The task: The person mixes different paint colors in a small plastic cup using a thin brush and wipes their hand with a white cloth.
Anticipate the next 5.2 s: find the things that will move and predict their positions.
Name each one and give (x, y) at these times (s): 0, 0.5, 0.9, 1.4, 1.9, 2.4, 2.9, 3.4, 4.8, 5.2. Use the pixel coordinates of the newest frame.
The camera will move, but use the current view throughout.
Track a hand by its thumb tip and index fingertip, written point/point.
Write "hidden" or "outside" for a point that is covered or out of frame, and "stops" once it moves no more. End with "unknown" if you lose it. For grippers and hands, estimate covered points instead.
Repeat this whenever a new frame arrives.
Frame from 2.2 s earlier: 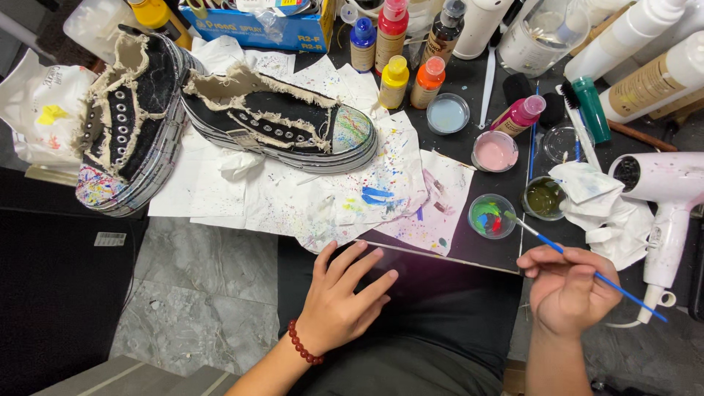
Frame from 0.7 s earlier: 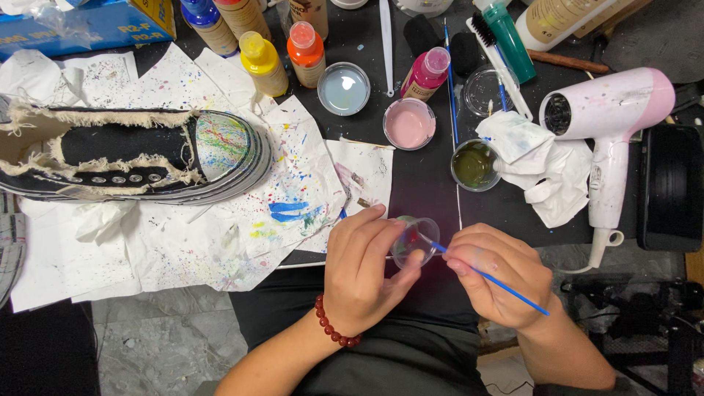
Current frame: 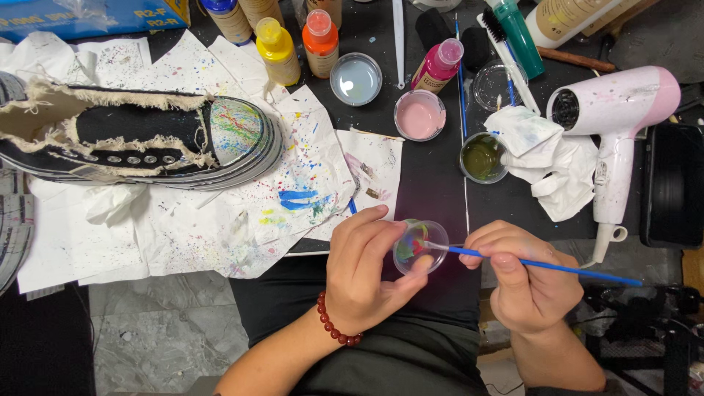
small clear plastic cup of mixed green, blue and red paint: (419, 247) (415, 254) (411, 255) (412, 258) (410, 230) (407, 215) (407, 215) (407, 215) (410, 195) (412, 188)
thin blue paintbrush: (530, 263) (483, 315) (483, 310) (490, 303) (545, 235) (632, 187) (506, 200) (448, 265) (466, 191) (469, 202)
left hand: (424, 258)/(400, 225) (418, 272)/(395, 230) (414, 273)/(392, 230) (414, 277)/(392, 231) (410, 250)/(386, 196) (467, 272)/(467, 283) (503, 284)/(505, 297) (511, 293)/(511, 304) (409, 225)/(391, 157) (406, 216)/(395, 152)
right hand: (498, 249)/(484, 243) (443, 294)/(448, 279) (436, 295)/(444, 280) (444, 296)/(454, 269) (520, 221)/(503, 222) (629, 176)/(587, 185) (479, 186)/(467, 192) (402, 232)/(408, 237) (437, 186)/(446, 185) (438, 192)/(444, 187)

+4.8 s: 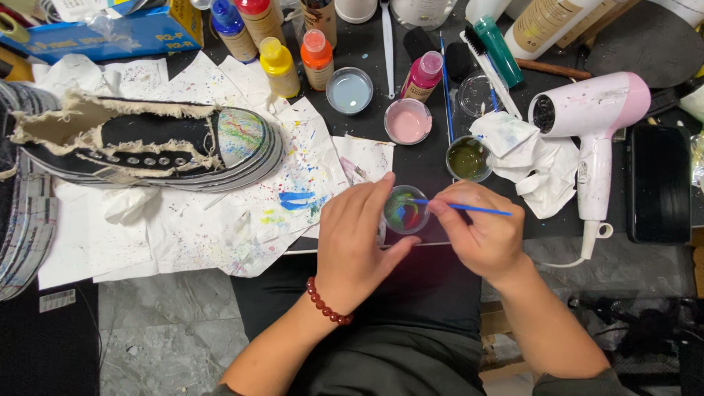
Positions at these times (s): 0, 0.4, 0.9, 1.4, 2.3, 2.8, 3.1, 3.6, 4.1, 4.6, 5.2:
thin blue paintbrush: (459, 207) (462, 217) (460, 228) (468, 231) (475, 232) (468, 239) (456, 246) (459, 245) (463, 237) (459, 238) (455, 236)
right hand: (432, 202)/(440, 201) (433, 208)/(438, 203) (433, 224)/(440, 218) (441, 221)/(446, 218) (447, 226)/(447, 218) (440, 236)/(445, 229) (435, 242)/(439, 231) (439, 234)/(441, 227) (438, 234)/(441, 227) (439, 223)/(442, 222) (438, 222)/(441, 222)

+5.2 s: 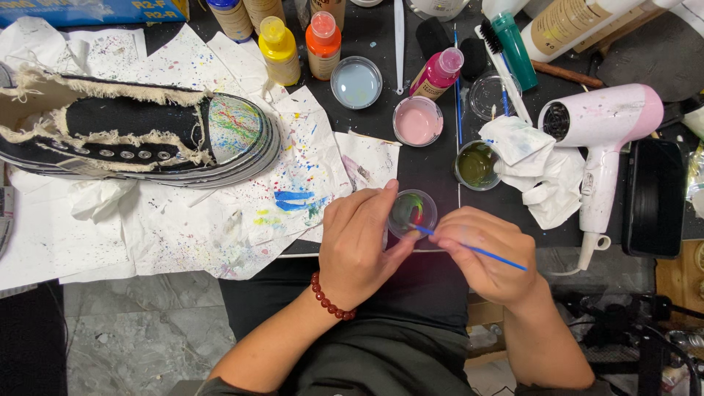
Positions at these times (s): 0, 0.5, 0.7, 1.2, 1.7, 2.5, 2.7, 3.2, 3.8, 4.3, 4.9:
small clear plastic cup of mixed green, blue and red paint: (412, 213) (412, 215) (413, 215) (416, 213) (414, 214) (412, 211) (412, 210) (404, 275) (394, 314) (391, 307) (378, 315)
thin blue paintbrush: (465, 246) (485, 250) (464, 244) (480, 230) (477, 242) (477, 238) (478, 237) (495, 334) (477, 375) (482, 359) (451, 344)
left hand: (408, 233)/(393, 180) (408, 233)/(397, 183) (409, 230)/(399, 186) (410, 229)/(400, 186) (408, 230)/(398, 184) (410, 231)/(393, 178) (409, 232)/(391, 178) (412, 297)/(366, 239) (397, 344)/(346, 265) (395, 336)/(346, 264) (394, 320)/(338, 294)
right hand: (447, 230)/(450, 230) (454, 237)/(458, 234) (447, 233)/(455, 230) (455, 218)/(456, 218) (449, 223)/(450, 220) (450, 226)/(452, 223) (452, 226)/(454, 222) (455, 312)/(458, 296) (445, 352)/(452, 336) (453, 347)/(448, 328) (421, 331)/(424, 325)

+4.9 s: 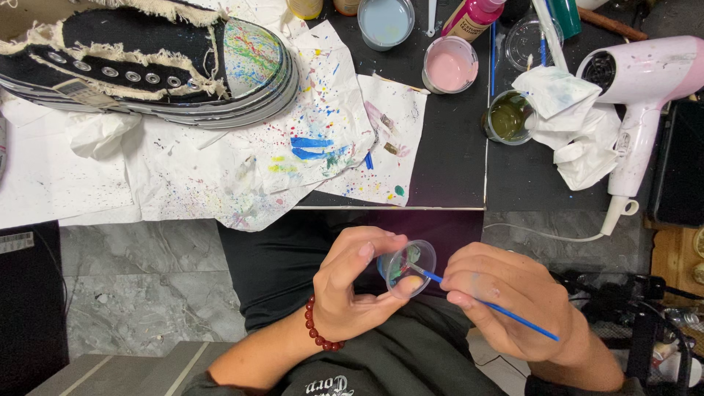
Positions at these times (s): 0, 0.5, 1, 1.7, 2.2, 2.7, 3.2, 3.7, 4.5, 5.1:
small clear plastic cup of mixed green, blue and red paint: (407, 268) (402, 262) (403, 260) (404, 263) (406, 269) (404, 267) (401, 265) (397, 243) (402, 240) (399, 235)
thin blue paintbrush: (482, 301) (513, 281) (496, 288) (499, 321) (499, 331) (506, 322) (484, 327) (495, 310) (507, 298) (502, 295)
left hand: (419, 277)/(371, 241) (418, 270)/(364, 248) (420, 277)/(353, 233) (415, 291)/(346, 232) (415, 298)/(350, 234) (412, 295)/(348, 235) (407, 286)/(346, 228) (405, 263)/(348, 200) (406, 264)/(358, 192) (405, 259)/(357, 191)
right hand: (450, 288)/(454, 281) (479, 269)/(473, 262) (461, 279)/(459, 267) (465, 307)/(464, 283) (470, 308)/(465, 284) (466, 308)/(466, 290) (447, 305)/(447, 291) (471, 297)/(476, 294) (477, 296)/(479, 292) (478, 288)/(479, 277)

